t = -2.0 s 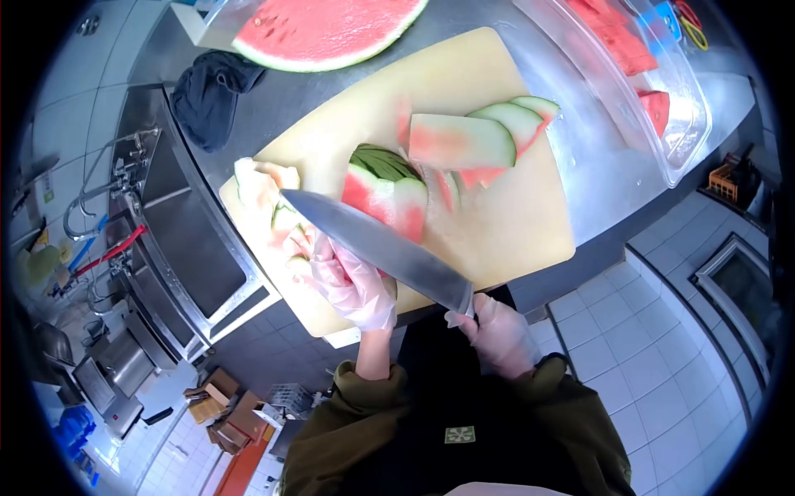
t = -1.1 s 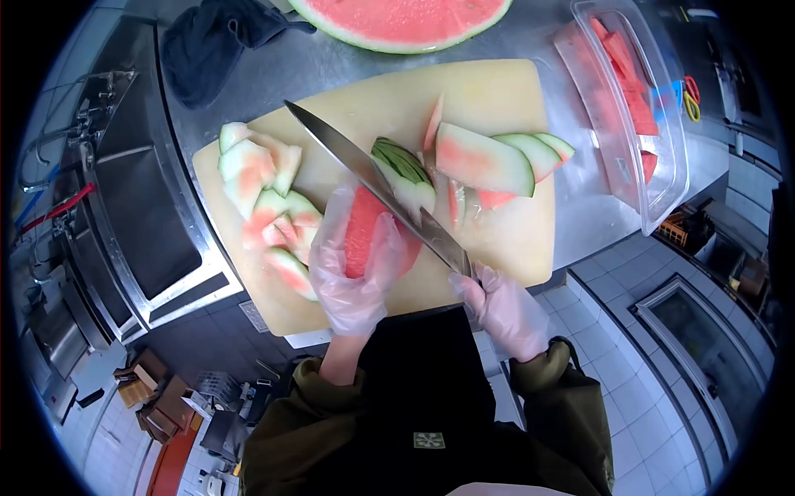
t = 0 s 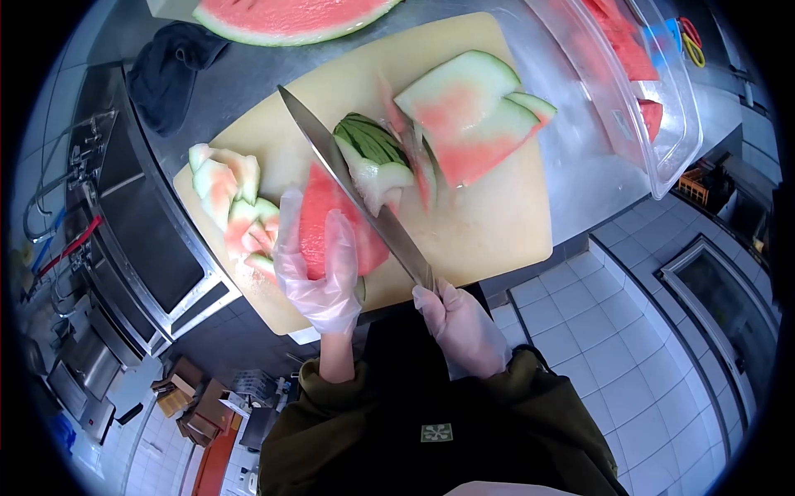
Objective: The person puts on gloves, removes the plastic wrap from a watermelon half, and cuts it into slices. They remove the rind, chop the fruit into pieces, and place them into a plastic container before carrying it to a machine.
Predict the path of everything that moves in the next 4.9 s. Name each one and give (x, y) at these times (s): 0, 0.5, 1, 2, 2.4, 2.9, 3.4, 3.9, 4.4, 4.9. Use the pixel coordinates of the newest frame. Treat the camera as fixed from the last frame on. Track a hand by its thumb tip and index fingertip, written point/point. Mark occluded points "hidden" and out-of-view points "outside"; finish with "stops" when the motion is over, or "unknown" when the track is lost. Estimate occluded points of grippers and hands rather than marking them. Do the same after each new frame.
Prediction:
large kitchen knife with black handle: (376, 217) (402, 195) (373, 239) (389, 166) (392, 205) (462, 167) (521, 262) (597, 278) (498, 245) (423, 211)
watermelon chunk: (348, 217) (349, 212) (348, 204) (340, 210) (348, 219) (358, 229) (369, 240) (348, 248) (367, 226) (348, 239)
left hand: (335, 227)/(296, 199) (341, 229)/(293, 196) (319, 234)/(291, 204) (364, 242)/(326, 193) (373, 250)/(349, 190) (528, 289)/(549, 263) (383, 242)/(305, 209) (555, 219)/(553, 176) (396, 240)/(343, 228) (378, 253)/(311, 217)
right hand: (416, 295)/(417, 295) (444, 268)/(435, 306) (428, 311)/(431, 300) (464, 234)/(482, 229) (480, 264)/(489, 264) (562, 294)/(577, 285) (559, 339)/(548, 342) (614, 348)/(625, 347) (542, 332)/(536, 326) (487, 277)/(494, 285)

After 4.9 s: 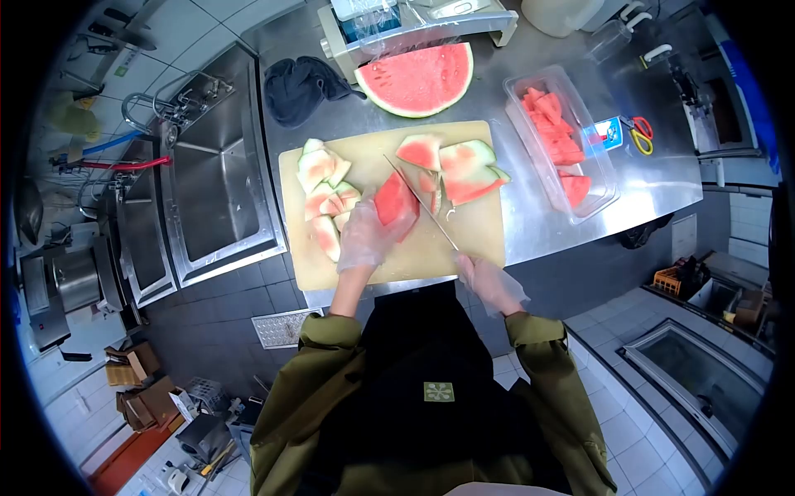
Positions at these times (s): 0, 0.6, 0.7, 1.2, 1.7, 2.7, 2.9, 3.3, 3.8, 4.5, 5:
large kitchen knife with black handle: (431, 216) (421, 216) (421, 210) (420, 219) (422, 231) (461, 231) (445, 245) (383, 261) (379, 235) (436, 201) (435, 197)
left hand: (409, 215)/(376, 195) (387, 215)/(364, 202) (384, 214)/(363, 202) (373, 210)/(365, 208) (364, 214)/(367, 206) (387, 212)/(370, 202) (369, 210)/(371, 212) (384, 195)/(393, 174) (379, 196)/(392, 177) (400, 216)/(407, 188) (391, 196)/(395, 178)
right hand: (460, 258)/(464, 275) (451, 256)/(457, 274) (452, 260)/(456, 280) (445, 267)/(449, 282) (450, 274)/(454, 289) (477, 283)/(468, 314) (459, 293)/(444, 325) (381, 305)/(354, 329) (371, 267)/(354, 264) (449, 249)/(466, 249) (389, 227)/(417, 192)

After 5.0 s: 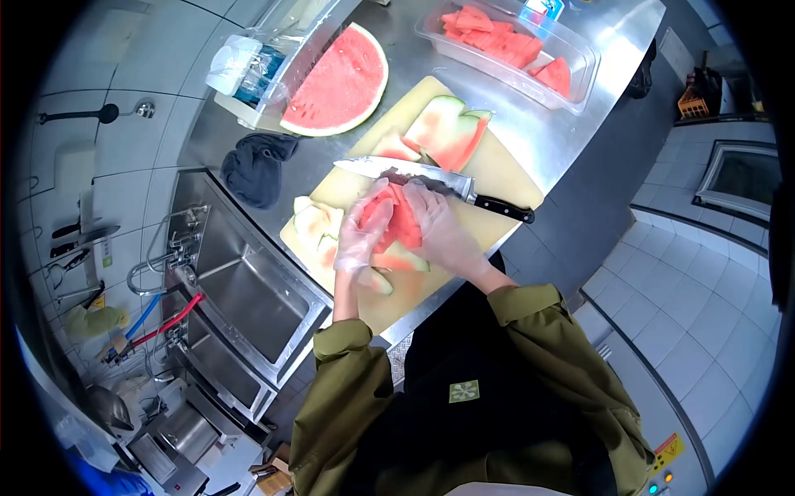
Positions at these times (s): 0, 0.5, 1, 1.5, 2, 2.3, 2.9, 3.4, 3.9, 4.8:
watermelon chunk: (395, 217) (401, 216) (397, 222) (371, 236) (447, 101) (471, 23) (471, 27) (471, 27) (471, 27) hidden
bunch of watermelon slices: hidden hidden (411, 213) (433, 220) (553, 77) (543, 61) stops
small handful of watermelon pieces: hidden hidden hidden (394, 190) (394, 190) (394, 190) (385, 198) (349, 300) (362, 245) hidden
left hand: (390, 208)/(383, 188) (390, 223)/(377, 201) (373, 223)/(367, 206) (356, 237)/(360, 214) (434, 62)/(432, 50) (500, 13)/outside (415, 195)/(399, 180) (346, 287)/(337, 289) (368, 229)/(352, 232) (460, 94)/(449, 68)
right hand: (409, 235)/(410, 188) (402, 234)/(416, 194) (402, 229)/(417, 195) (442, 212)/(438, 200) (581, 77)/(560, 69) (549, 50)/(545, 34) (423, 162)/(413, 161) (370, 208)/(369, 207) (401, 169)/(390, 163) (576, 167)/(569, 165)

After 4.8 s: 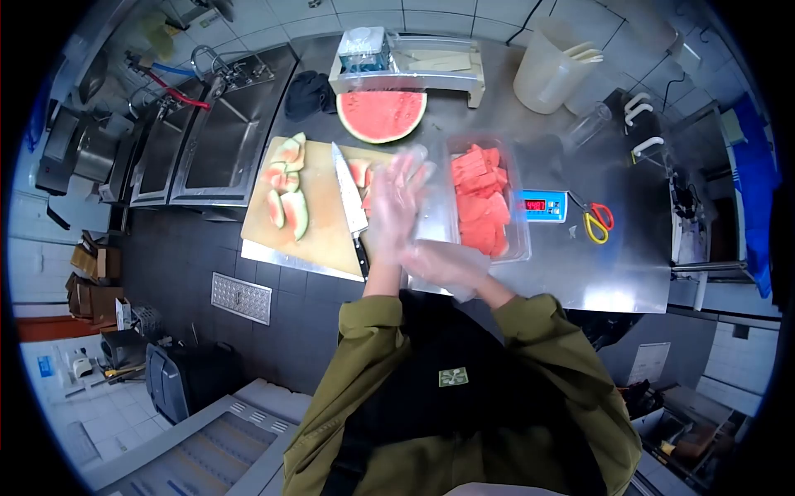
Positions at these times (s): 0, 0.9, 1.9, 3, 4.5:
clear plastic container: (486, 200) (482, 197) (158, 275) (149, 363) (77, 253)
left hand: (380, 169)/(402, 159) (461, 193)/(450, 206) (138, 300)/(148, 311) (148, 375)/(151, 380) (72, 260)/(74, 260)
right hand: (399, 268)/(404, 269) (518, 206)/(521, 211) (155, 271)/(155, 265) (131, 347)/(128, 342) (45, 209)/(42, 210)

